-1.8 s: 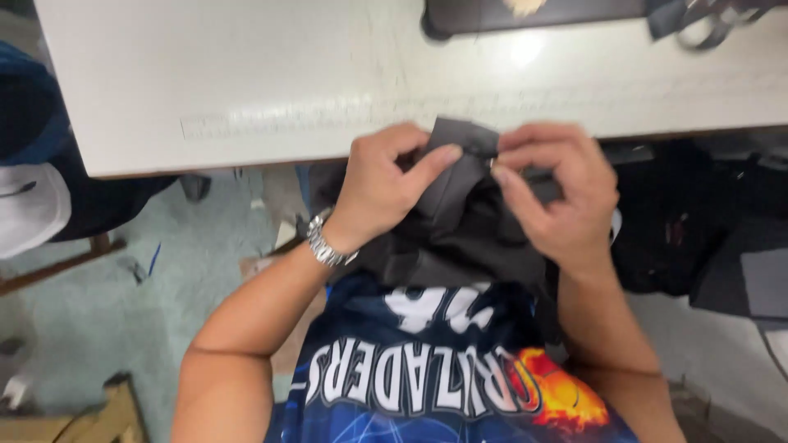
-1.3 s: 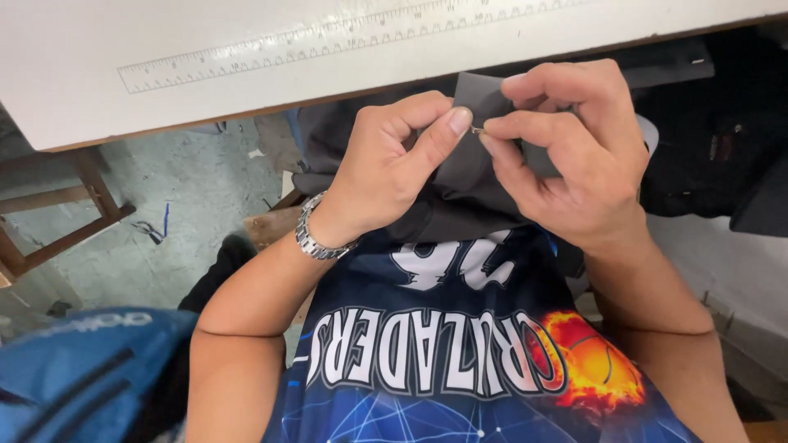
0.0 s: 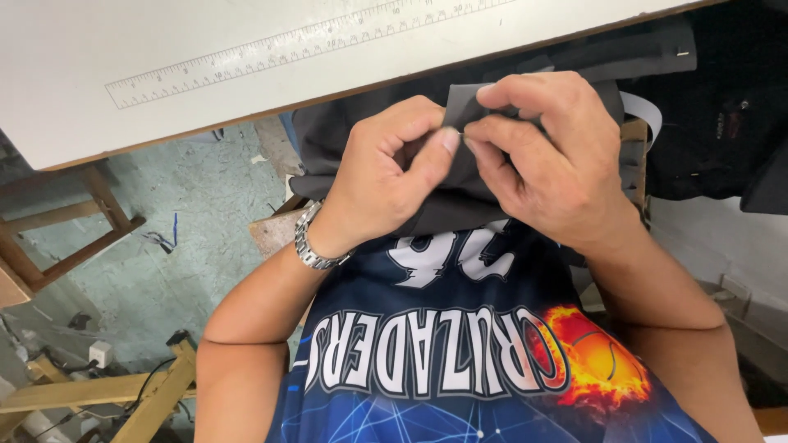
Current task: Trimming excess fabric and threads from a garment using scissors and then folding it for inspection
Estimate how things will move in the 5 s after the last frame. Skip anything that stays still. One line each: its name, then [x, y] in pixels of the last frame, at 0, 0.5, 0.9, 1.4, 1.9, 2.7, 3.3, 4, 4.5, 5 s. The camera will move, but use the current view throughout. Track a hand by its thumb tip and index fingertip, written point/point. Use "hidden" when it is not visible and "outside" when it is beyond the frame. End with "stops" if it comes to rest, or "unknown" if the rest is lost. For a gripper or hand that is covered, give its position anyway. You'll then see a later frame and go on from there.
dark gray trousers: [453, 185] [468, 186] [465, 189] [464, 191] [470, 193] [461, 194] [466, 196] stops
small pronged metal fastener: [462, 133] [466, 136] [477, 120] [472, 136] [465, 143] [464, 139] [459, 142] [459, 148] [469, 148] [465, 145]
left hand: [453, 132]/[451, 152] [464, 142]/[463, 153] [459, 131]/[447, 159] [457, 133]/[452, 160] [464, 149]/[461, 152] [450, 129]/[446, 153] [456, 147]/[455, 153] [460, 153]/[462, 155] [452, 142]/[462, 153] [464, 151]/[464, 154]
right hand: [478, 118]/[480, 125] [485, 145]/[491, 124] [487, 120]/[495, 122] [490, 130]/[493, 133] [487, 154]/[524, 133] [485, 122]/[489, 135] [488, 155]/[538, 121] [482, 136]/[498, 132] [486, 131]/[489, 143] [483, 134]/[490, 133]

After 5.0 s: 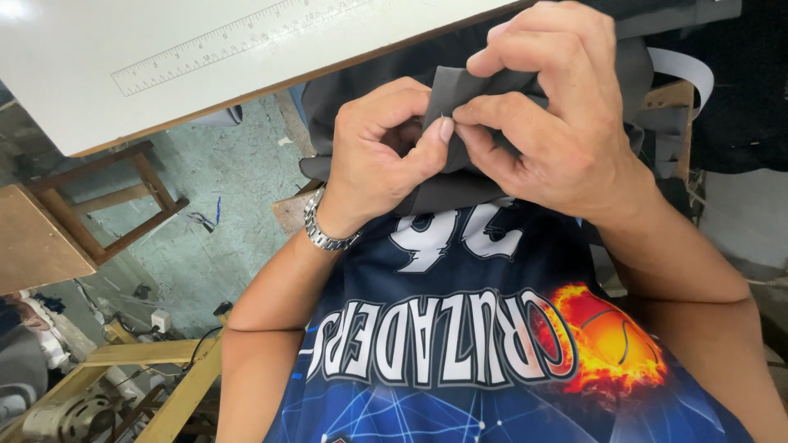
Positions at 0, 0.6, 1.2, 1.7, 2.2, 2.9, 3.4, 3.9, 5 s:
dark gray trousers: [453, 172] [466, 164] [462, 173] [449, 159] [495, 147] [475, 154] [479, 153] [471, 141] [469, 159]
small pronged metal fastener: [447, 117] hidden hidden hidden hidden hidden hidden hidden [487, 98]
left hand: [449, 123]/[451, 127] [448, 121]/[457, 117] [445, 116]/[442, 98] [443, 102]/[443, 81] [479, 125]/[452, 120] [472, 101]/[457, 107] [460, 107]/[434, 120] [457, 93]/[389, 121] [472, 101]/[427, 124]
right hand: [463, 104]/[470, 102] [462, 121]/[483, 96] [470, 124]/[483, 105] [454, 81]/[466, 84] outside [460, 92]/[481, 86] [478, 40]/[519, 39] unknown

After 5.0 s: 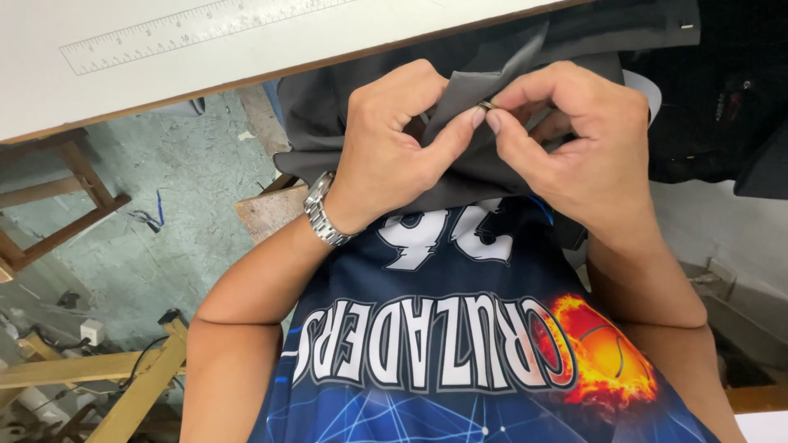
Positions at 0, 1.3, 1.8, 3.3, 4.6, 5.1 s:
dark gray trousers: [468, 166] [447, 167] [450, 168] [462, 174] [459, 174] [477, 165]
small pronged metal fastener: [486, 106] [463, 109] [465, 110] [462, 116] [468, 118] [461, 121]
left hand: [475, 109]/[428, 129] [445, 100]/[440, 136] [448, 99]/[448, 133] [459, 121]/[463, 120] [455, 116]/[463, 127] [461, 125]/[455, 126]
right hand: [498, 109]/[501, 106] [478, 94]/[484, 102] [482, 96]/[484, 102] [479, 113]/[492, 95] [484, 108]/[489, 110] [526, 109]/[559, 99]

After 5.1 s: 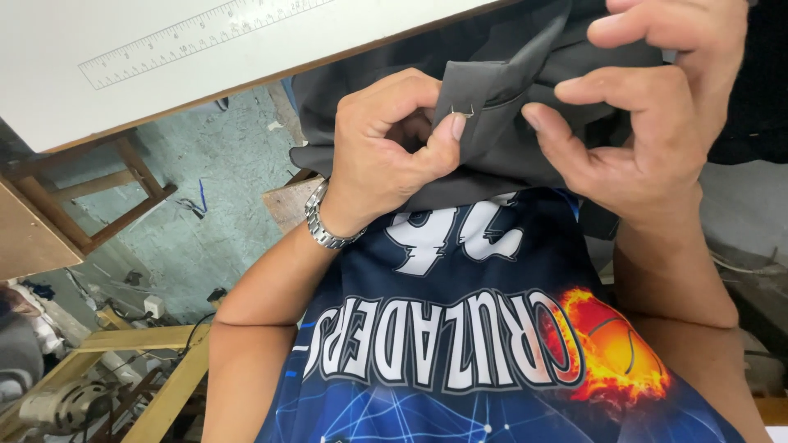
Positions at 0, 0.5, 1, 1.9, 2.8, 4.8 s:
dark gray trousers: [480, 160] [484, 171] [466, 161] [477, 168] [475, 175] outside
left hand: [461, 117]/[456, 118] [466, 125]/[466, 126] [464, 115]/[463, 76] [461, 88]/[468, 81] [458, 94]/[464, 73] outside
right hand: [532, 97]/[570, 84] [482, 131]/[488, 73] [489, 119]/[495, 90] [494, 76]/[486, 70] [503, 73]/[482, 64] unknown

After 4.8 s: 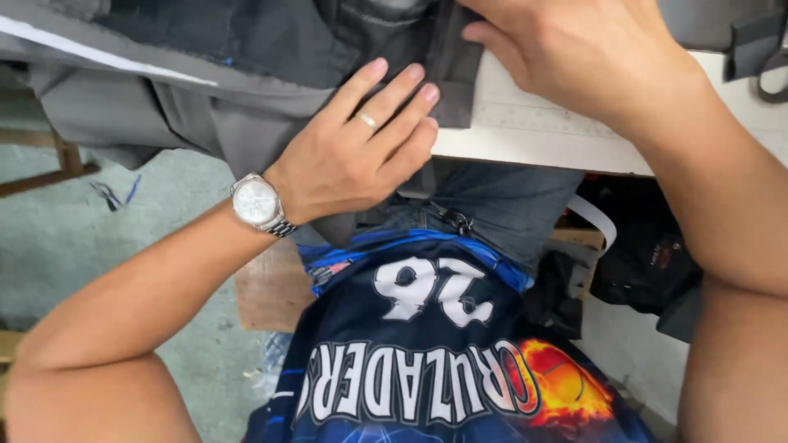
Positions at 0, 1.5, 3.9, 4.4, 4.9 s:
dark gray trousers: [259, 68] [244, 85] outside outside [243, 70]
left hand: [430, 139]/[432, 125] [433, 219]/[447, 136] [415, 154]/[430, 134] [411, 160]/[427, 139] [443, 150]/[448, 134]

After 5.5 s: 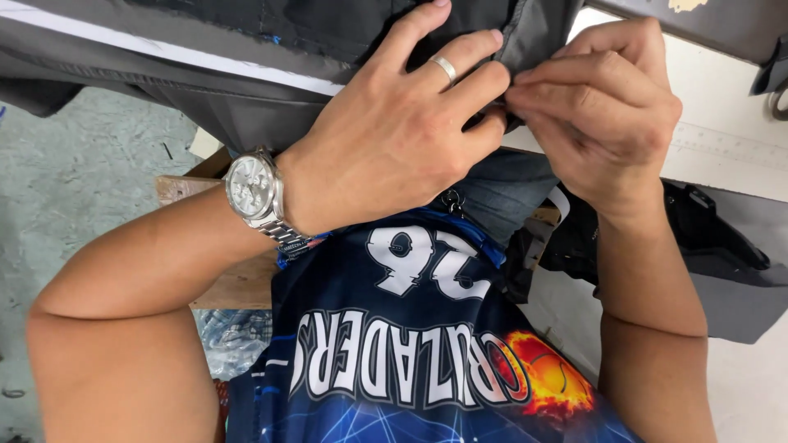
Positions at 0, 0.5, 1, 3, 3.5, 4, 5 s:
dark gray trousers: [259, 49] [259, 60] [260, 66] [256, 33] [253, 28] [254, 44] [252, 45]
large metal scissors: [779, 98] [779, 98] [779, 98] [585, 88] [555, 87] [531, 105] [531, 123]
left hand: [481, 106]/[470, 120] [482, 104]/[468, 117] [491, 112]/[475, 113] [459, 96]/[471, 107] [460, 90]/[466, 108] [464, 95]/[459, 118] [462, 99]/[453, 118]
right hand: [505, 79]/[511, 90] [521, 75]/[521, 88] [509, 83]/[509, 95] [581, 123]/[609, 90] [519, 95]/[545, 127] [511, 123]/[562, 127] [505, 131]/[552, 147]

